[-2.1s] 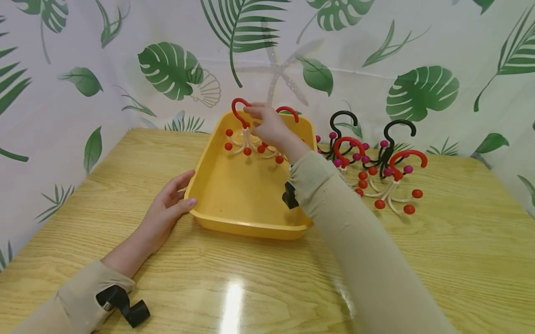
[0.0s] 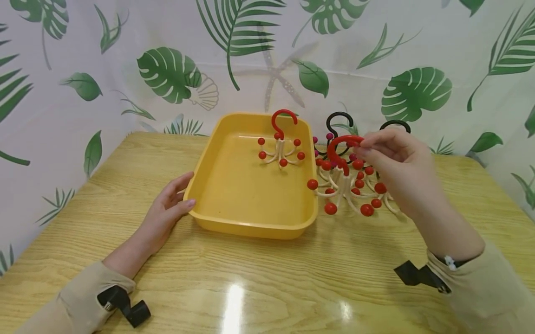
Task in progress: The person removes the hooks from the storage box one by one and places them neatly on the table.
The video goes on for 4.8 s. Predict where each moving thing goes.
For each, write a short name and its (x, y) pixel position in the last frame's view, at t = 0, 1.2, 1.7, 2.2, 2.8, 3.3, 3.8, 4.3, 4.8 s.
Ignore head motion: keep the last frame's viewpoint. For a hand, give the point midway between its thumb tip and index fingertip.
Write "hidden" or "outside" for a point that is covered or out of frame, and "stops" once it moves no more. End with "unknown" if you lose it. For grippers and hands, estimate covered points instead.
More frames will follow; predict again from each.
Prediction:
red and cream multi-prong hook: (345, 180) (363, 204) (347, 209) stops
right hand: (359, 148) (369, 168) (352, 173) (354, 175) (356, 177) (356, 167) (338, 113) (301, 90) (290, 104)

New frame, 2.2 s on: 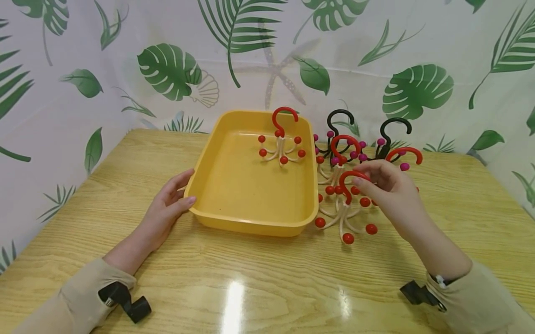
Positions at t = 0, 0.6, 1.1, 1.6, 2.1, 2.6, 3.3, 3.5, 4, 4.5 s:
red and cream multi-prong hook: (281, 140) (281, 140) (281, 140) (281, 140) (281, 140) (281, 140) (280, 140) (280, 140) (271, 135) (274, 148)
right hand: (355, 173) (356, 175) (357, 165) (339, 111) (302, 88) (291, 102) (289, 124) (289, 125) (284, 118) (294, 119)

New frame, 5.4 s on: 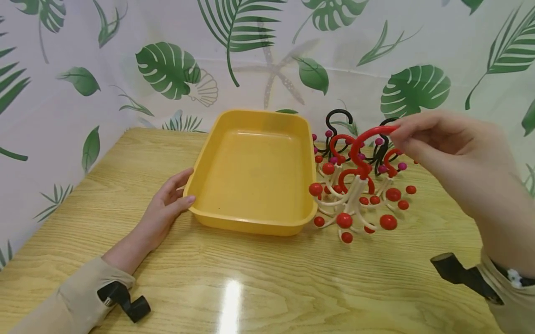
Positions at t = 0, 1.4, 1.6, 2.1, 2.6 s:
red and cream multi-prong hook: (359, 184) (405, 213) (404, 214) stops
right hand: (394, 140) (425, 181) (422, 183) (421, 184) (429, 178)

